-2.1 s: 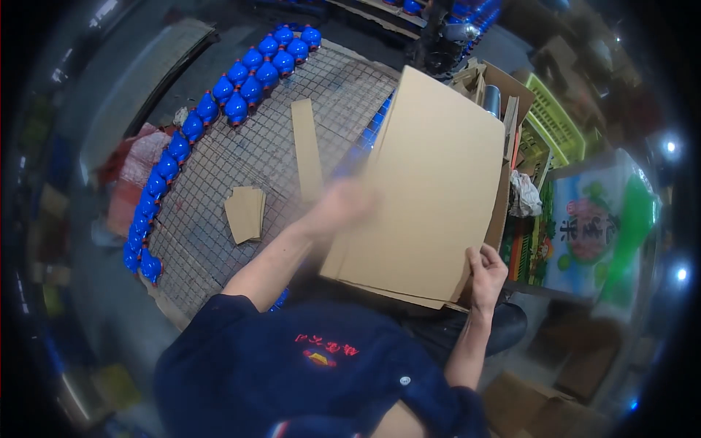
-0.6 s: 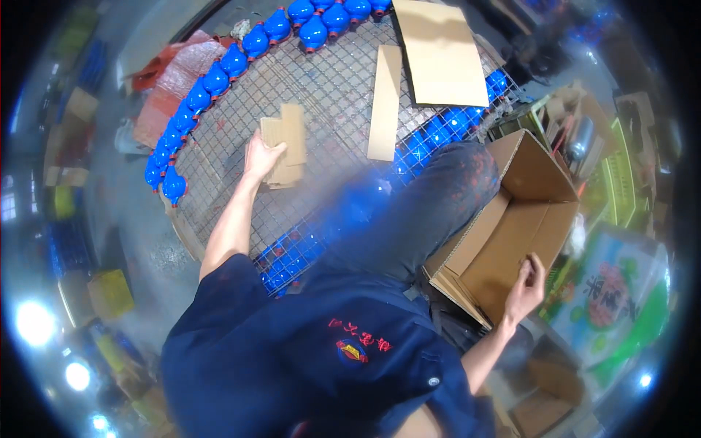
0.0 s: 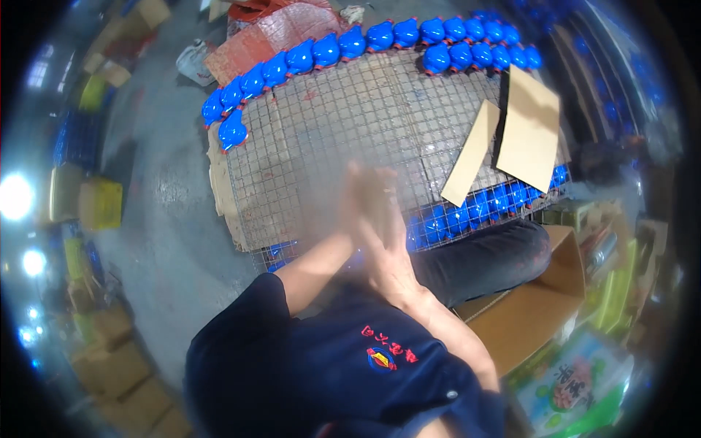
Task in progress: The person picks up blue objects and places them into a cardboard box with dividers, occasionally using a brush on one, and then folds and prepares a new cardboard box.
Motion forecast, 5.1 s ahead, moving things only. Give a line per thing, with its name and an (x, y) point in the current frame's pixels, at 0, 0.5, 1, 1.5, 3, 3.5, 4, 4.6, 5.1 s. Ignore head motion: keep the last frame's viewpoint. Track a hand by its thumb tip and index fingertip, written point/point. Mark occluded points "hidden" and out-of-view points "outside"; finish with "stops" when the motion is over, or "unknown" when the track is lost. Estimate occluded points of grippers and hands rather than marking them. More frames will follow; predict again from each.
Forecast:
stack of small cardboard pieces: (372, 203) (239, 173) (278, 219) hidden (500, 220) (549, 260) (500, 313) (440, 101) (439, 137)
blue pot with red rim: (232, 131) (237, 130) (341, 164) (527, 243) (491, 292) (470, 281) stops
blue pot with red rim: (214, 108) (214, 108) (214, 108) (214, 108) (498, 169) (524, 207) (578, 288) (467, 302) (474, 297)
blue pot with red rim: (436, 58) (436, 58) (436, 58) (436, 58) (436, 58) (436, 58) (436, 58) (434, 60) (434, 94)
left hand: (353, 165)/(393, 174) (236, 146)/(222, 148) (287, 168)/(306, 176) (221, 117)/(216, 111) (460, 177)/(455, 197) (508, 219)/(495, 224) (478, 281)/(466, 285) (429, 76)/(406, 68) (407, 105)/(416, 120)
right hand: (375, 244)/(370, 208) (408, 213)/(417, 184) (413, 168)/(384, 166) (575, 254)/(541, 218) (494, 277)/(485, 278) (529, 259)/(530, 257) (540, 290)/(568, 282) (451, 295)/(466, 295) (548, 270)/(561, 267)

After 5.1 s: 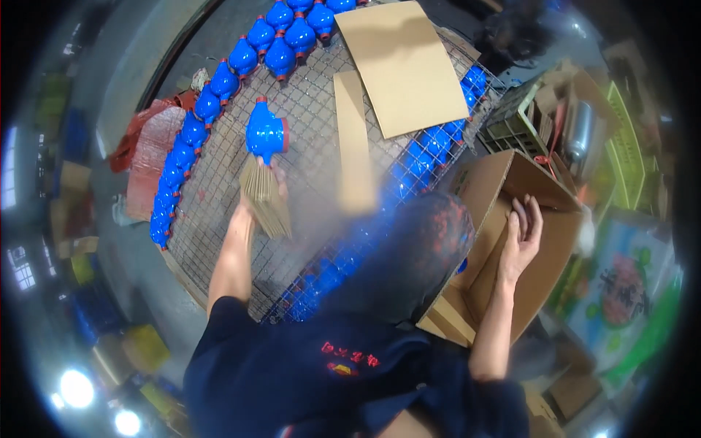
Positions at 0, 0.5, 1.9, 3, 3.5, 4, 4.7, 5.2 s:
stack of small cardboard pieces: (266, 199) (308, 267) (374, 147) (310, 224) (414, 298) (401, 334) (455, 270) (560, 226)
large cardboard divider sheet: (401, 68) (401, 68) (497, 159) (470, 258) (501, 283) stops
large cardboard divider sheet: hidden hidden (513, 191) (425, 153) (542, 337) (503, 264) (499, 244) (519, 260)
blue pot with red rim: (265, 131) (356, 222) (507, 306) (507, 306) hidden hidden hidden hidden
left hand: (257, 157)/(274, 163) (314, 213)/(337, 213) (421, 89)/(411, 104) (343, 166)/(350, 166) (462, 252)/(482, 253) (406, 336)/(414, 294) (454, 283)/(462, 241) (597, 175)/(593, 188)
right hand: (511, 219)/(529, 203) (364, 305)/(413, 251) (603, 210)/(608, 181) (463, 267)/(480, 257) (547, 382)/(561, 369) (492, 284)/(498, 285) (484, 271)/(502, 264) (469, 236)/(478, 225)

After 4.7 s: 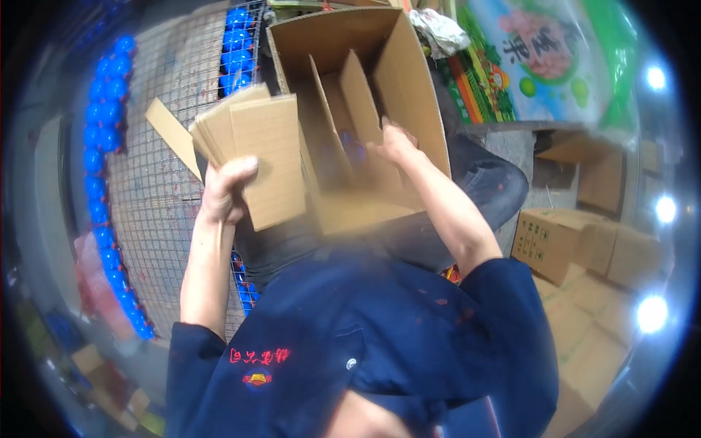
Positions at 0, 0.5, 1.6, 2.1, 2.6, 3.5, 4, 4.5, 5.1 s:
stack of small cardboard pieces: (259, 153) (315, 23) (321, 24) (331, 31) (327, 21) (162, 226) (176, 320) (203, 326) (173, 319)
blue pot with red rim: (145, 330) (145, 330) (145, 330) (145, 330) (145, 330) (145, 330) (148, 322) (168, 336) (151, 267)
left hand: (251, 163)/(254, 128) outside outside outside/(316, 0) outside (138, 209)/(150, 195) (163, 325)/(164, 334) (183, 330)/(195, 325) (154, 316)/(154, 323)
right hand: (370, 136)/(386, 116) (320, 122)/(324, 107) (352, 114)/(356, 115) (351, 78)/(344, 78) (372, 102)/(376, 87) (379, 120)/(379, 111) (327, 19)/(324, 2) (151, 225)/(141, 226) (157, 203)/(160, 233)

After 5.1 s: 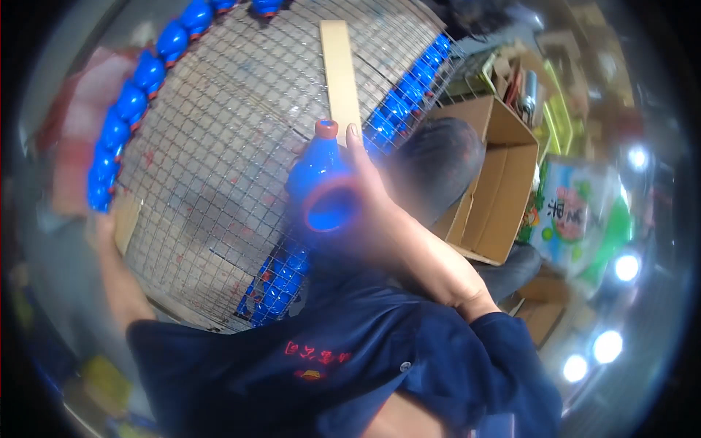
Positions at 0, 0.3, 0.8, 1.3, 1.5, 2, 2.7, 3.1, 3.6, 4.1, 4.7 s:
stack of small cardboard pieces: (126, 221) (120, 227) (235, 259) (378, 184) (385, 189) (382, 218) (350, 129) (258, 56) (246, 109) (372, 246) (436, 249)
blue pot with red rim: (325, 186) (368, 193) (546, 192) (460, 147) hidden hidden hidden hidden hidden (466, 183) (466, 183)
blue pot with red rim: (101, 195) (94, 210) (237, 181) (398, 91) (385, 101) (396, 129) (466, 162) hidden hidden hidden (480, 194)
blue pot with red rim: (265, 5) (265, 5) (265, 5) (265, 5) (265, 5) (265, 5) (265, 5) outside (281, 40) (452, 177) (511, 199)
left hand: (109, 203)/(101, 209) (114, 210)/(113, 219) (228, 208)/(247, 216) (400, 136)/(396, 134) (399, 139)/(389, 134) (408, 173)/(399, 162) (376, 93)/(371, 95) (257, 23)/(247, 38) (248, 70)/(266, 80) (368, 195)/(398, 222) (444, 235)/(432, 224)
right hand: (356, 125)/(300, 146) (389, 136)/(328, 155) (547, 161)/(520, 138) (447, 146)/(450, 144) (416, 151)/(415, 152) (496, 130)/(493, 123) (471, 153)/(470, 153) (430, 171)/(430, 166) (504, 161)/(499, 153) (482, 138)/(439, 129) (509, 189)/(514, 188)

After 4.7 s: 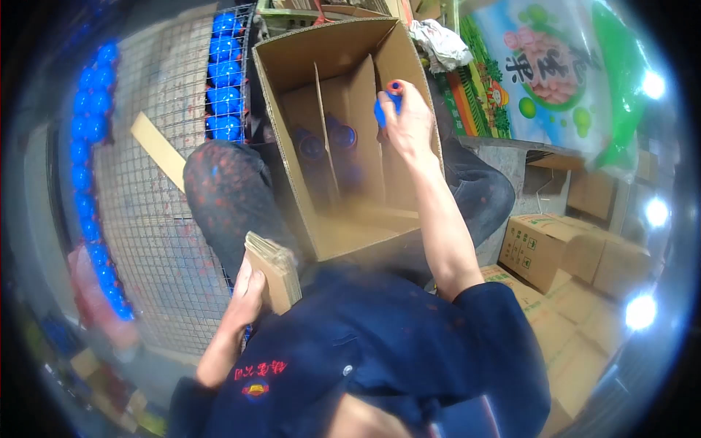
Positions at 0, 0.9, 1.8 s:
stack of small cardboard pieces: (274, 272) (282, 43) (297, 46)
blue pot with red rim: (388, 107) (357, 97) hidden
left hand: (260, 263)/(270, 241) outside outside
right hand: (381, 95)/(391, 86) (362, 107)/(370, 93) (364, 135)/(364, 136)

